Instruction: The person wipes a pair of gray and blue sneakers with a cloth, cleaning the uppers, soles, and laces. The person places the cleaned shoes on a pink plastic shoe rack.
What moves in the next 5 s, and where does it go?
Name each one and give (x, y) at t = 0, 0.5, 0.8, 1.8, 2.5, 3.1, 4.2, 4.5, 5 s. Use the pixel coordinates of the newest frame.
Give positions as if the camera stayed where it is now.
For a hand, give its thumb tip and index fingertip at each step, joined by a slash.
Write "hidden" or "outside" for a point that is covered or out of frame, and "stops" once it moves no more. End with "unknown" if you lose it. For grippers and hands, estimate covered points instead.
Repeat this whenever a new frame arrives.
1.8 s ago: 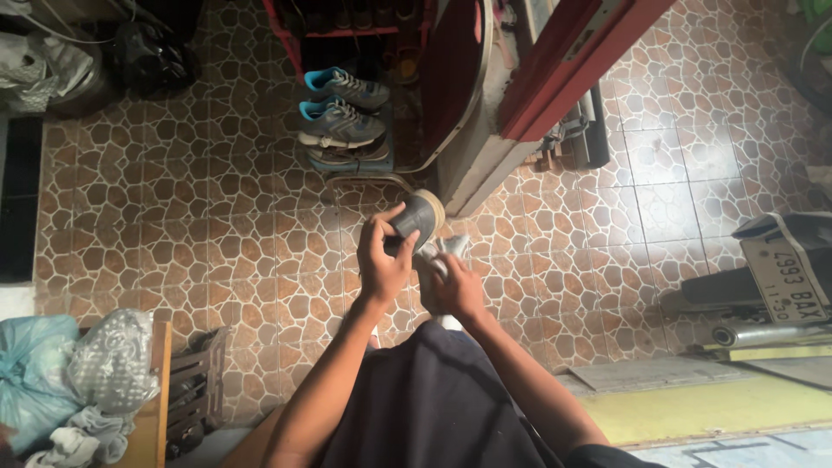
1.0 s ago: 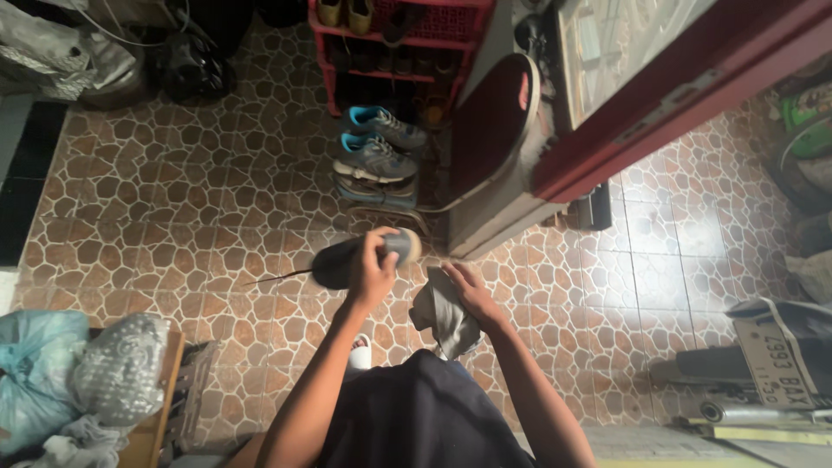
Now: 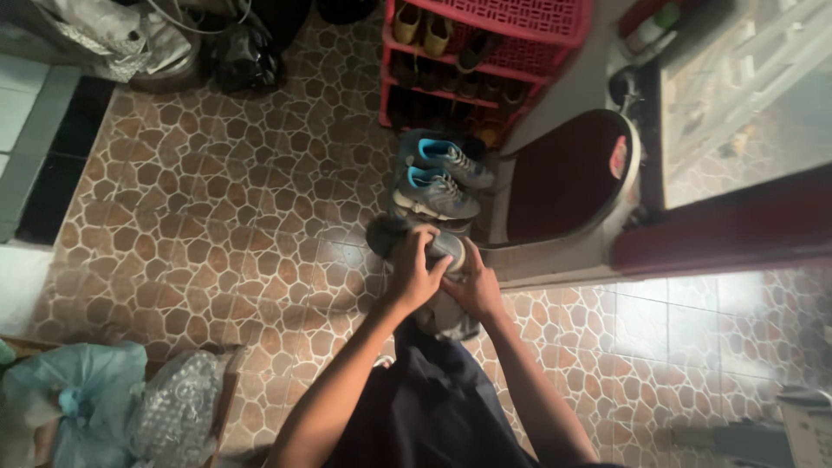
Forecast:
dark gray shoe with tan sole: (413, 242) (455, 145) (479, 140) (455, 113) (461, 106) (457, 102) (471, 107) (473, 109) (472, 96)
gray cloth: (449, 316) (466, 195) (487, 185) (454, 181) (461, 168) (455, 168) (463, 168) (466, 167) (469, 146)
dark gray shoe: (473, 51) (473, 51) (473, 51) hidden (492, 92) (487, 99) (496, 101) (498, 101) (493, 91)
left hand: (450, 258)/(435, 235) (455, 167)/(437, 144) (457, 131)/(453, 154) (431, 143)/(435, 131) (448, 135)/(444, 127) (448, 132)/(443, 125) (464, 126)/(465, 113) (462, 117)/(467, 111) (463, 94)/(471, 77)
right hand: (437, 278)/(464, 235) (458, 176)/(489, 142) (480, 172)/(513, 137) (459, 151)/(470, 149) (469, 131)/(487, 111) (473, 120)/(484, 127) (482, 119)/(491, 124) (485, 118)/(492, 123) (490, 102)/(499, 96)

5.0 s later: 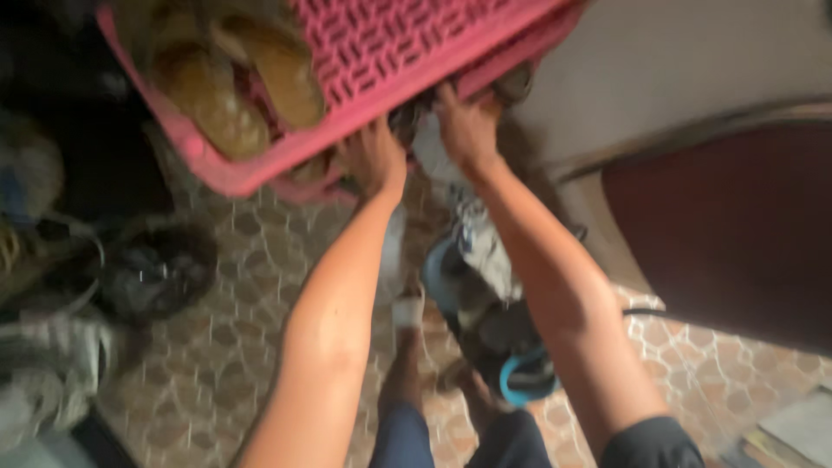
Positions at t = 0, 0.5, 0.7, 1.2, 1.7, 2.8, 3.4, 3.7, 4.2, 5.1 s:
dark gray shoe with tan sole: (404, 121) (402, 220) (402, 258) (400, 351) stops
gray cloth: (471, 224) (452, 202) (442, 177) (430, 175) (416, 340) outside outside outside outside outside
gray and blue sneaker: hidden hidden hidden hidden (538, 302) (501, 305) (509, 461) outside outside outside
dark gray shoe: (435, 99) (437, 97) (434, 100) (451, 321) stops
left hand: (390, 138)/(378, 103) (365, 164)/(359, 140) (367, 167)/(363, 138) (382, 182)/(345, 155) (417, 341)/(414, 323) (472, 326)/(458, 300) (487, 448)/(468, 433) outside outside outside
right hand: (442, 113)/(448, 90) (432, 103)/(458, 66) (435, 109)/(452, 96) (441, 136)/(460, 116) (425, 374)/(455, 329) outside/(591, 449) outside outside outside outside

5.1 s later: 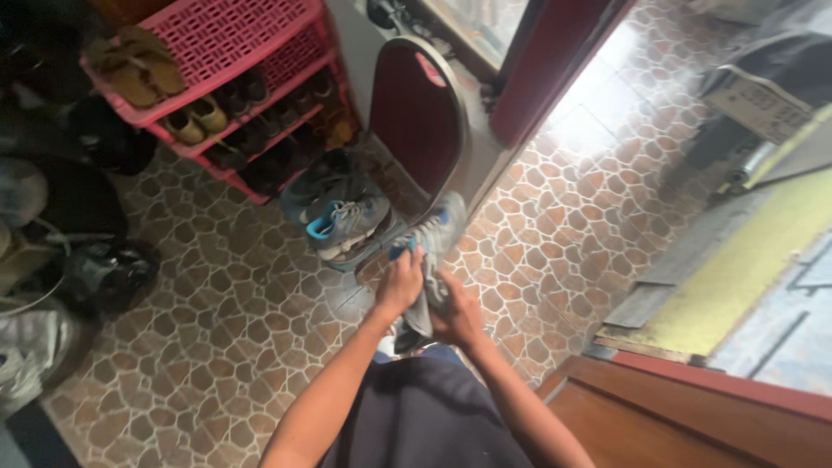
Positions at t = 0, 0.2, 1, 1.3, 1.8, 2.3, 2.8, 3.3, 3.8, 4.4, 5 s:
gray cloth: (422, 312) (476, 266) (407, 309) (452, 281) (573, 238) (495, 294) (499, 232) (504, 264) (467, 302) (535, 251) (497, 317)
gray and blue sneaker: (432, 237) (445, 278) (396, 256) (427, 236) (543, 271) (474, 234) (436, 243) (465, 277) (473, 248) (489, 274) (449, 266)
left hand: (417, 253)/(415, 258) (440, 273)/(438, 276) (399, 277)/(391, 277) (429, 260)/(422, 261) (528, 273)/(519, 285) (464, 259)/(463, 262) (424, 255)/(427, 269) (458, 270)/(452, 283) (447, 251)/(449, 266) (492, 298)/(471, 283) (439, 300)/(443, 294)
right hand: (430, 302)/(437, 271) (481, 265)/(486, 233) (408, 317)/(414, 261) (453, 303)/(449, 257) (571, 244)/(577, 213) (491, 304)/(491, 279) (444, 265)/(450, 244) (496, 235)/(503, 227) (460, 299)/(465, 281) (526, 244)/(530, 229) (500, 269)/(507, 255)

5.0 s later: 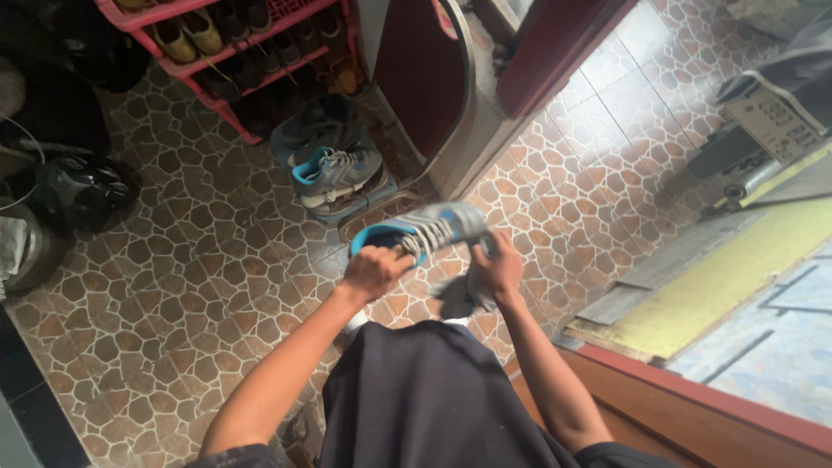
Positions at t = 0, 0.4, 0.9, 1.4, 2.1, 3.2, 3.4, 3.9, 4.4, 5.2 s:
gray cloth: (462, 294) (484, 255) (463, 252) (504, 287) (487, 309) (472, 304) (489, 295) (409, 274) (442, 284) (488, 272)
gray and blue sneaker: (420, 234) (425, 238) (422, 247) (412, 217) (443, 252) (414, 252) (376, 248) (390, 234) (414, 248) (466, 258)
left hand: (406, 268)/(411, 262) (409, 264)/(418, 261) (424, 275)/(428, 275) (395, 252)/(403, 243) (418, 284)/(421, 275) (393, 250)/(393, 251) (381, 253)/(364, 248) (408, 277)/(407, 257) (408, 285)/(417, 268) (454, 280)/(465, 271)
right hand: (473, 246)/(484, 234) (484, 246)/(492, 229) (461, 240)/(456, 219) (504, 258)/(506, 249) (494, 268)/(493, 277) (471, 283)/(481, 269) (503, 265)/(508, 260) (411, 276)/(422, 247) (454, 262)/(456, 241) (490, 272)/(517, 251)

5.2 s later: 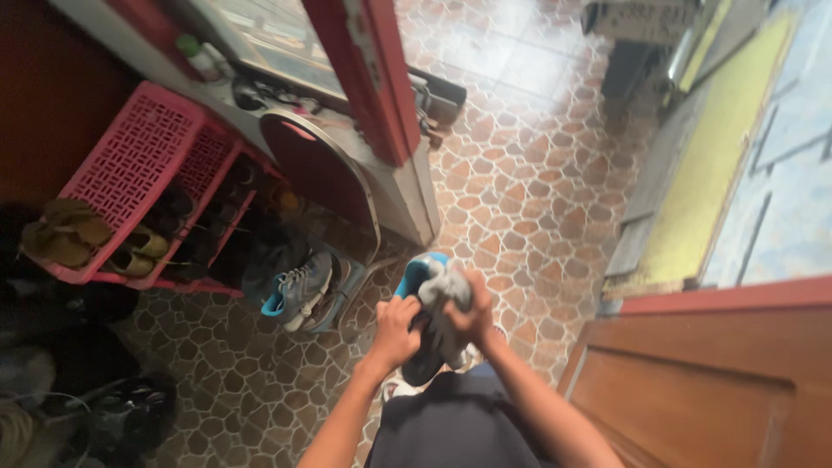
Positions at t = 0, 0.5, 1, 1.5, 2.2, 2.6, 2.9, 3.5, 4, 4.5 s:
gray cloth: (446, 299) (454, 284) (466, 296) (421, 272) (446, 291) (435, 271) (431, 302) (446, 283) (451, 249) (463, 269)
gray and blue sneaker: (420, 299) (419, 266) (424, 265) (427, 310) (404, 271) (426, 301) (396, 282) (424, 289) (441, 300) (444, 301)
left hand: (422, 323)/(425, 310) (421, 291)/(427, 278) (436, 297)/(433, 285) (417, 300)/(414, 290) (419, 302)/(415, 282) (430, 311)/(427, 293) (402, 287)/(396, 277) (434, 305)/(431, 296) (443, 316)/(443, 307) (441, 322)/(448, 311)
right hand: (447, 298)/(458, 267) (437, 302)/(445, 273) (459, 261)/(466, 238) (427, 283)/(430, 251) (448, 291)/(449, 268) (436, 265)/(430, 234) (431, 316)/(429, 284) (447, 274)/(441, 254) (446, 245)/(444, 224) (457, 286)/(472, 252)

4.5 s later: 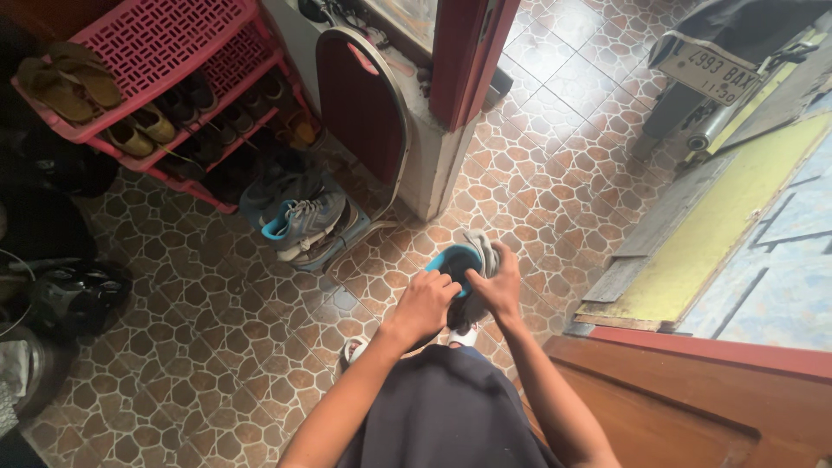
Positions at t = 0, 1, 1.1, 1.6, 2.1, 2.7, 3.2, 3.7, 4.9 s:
gray cloth: (481, 256) (457, 289) (464, 296) (460, 262) (479, 289) (470, 295) (474, 269) (444, 265) (434, 284)
gray and blue sneaker: (458, 279) (422, 278) (418, 273) (402, 254) (420, 258) (426, 246) (433, 244) (457, 307) (391, 308)
left hand: (448, 299)/(459, 290) (437, 276)/(446, 280) (443, 278)/(447, 286) (450, 292)/(442, 288) (454, 303)/(447, 295) (445, 311)/(445, 301) (443, 316)/(445, 305) (460, 330)/(452, 325) (380, 291)/(386, 297)
right hand: (471, 270)/(494, 242) (451, 297)/(467, 270) (461, 278)/(473, 259) (460, 257)/(465, 250) (471, 249)/(475, 247) (466, 273)/(468, 264) (459, 250)/(463, 239) (451, 265)/(450, 251) (445, 299)/(438, 260)

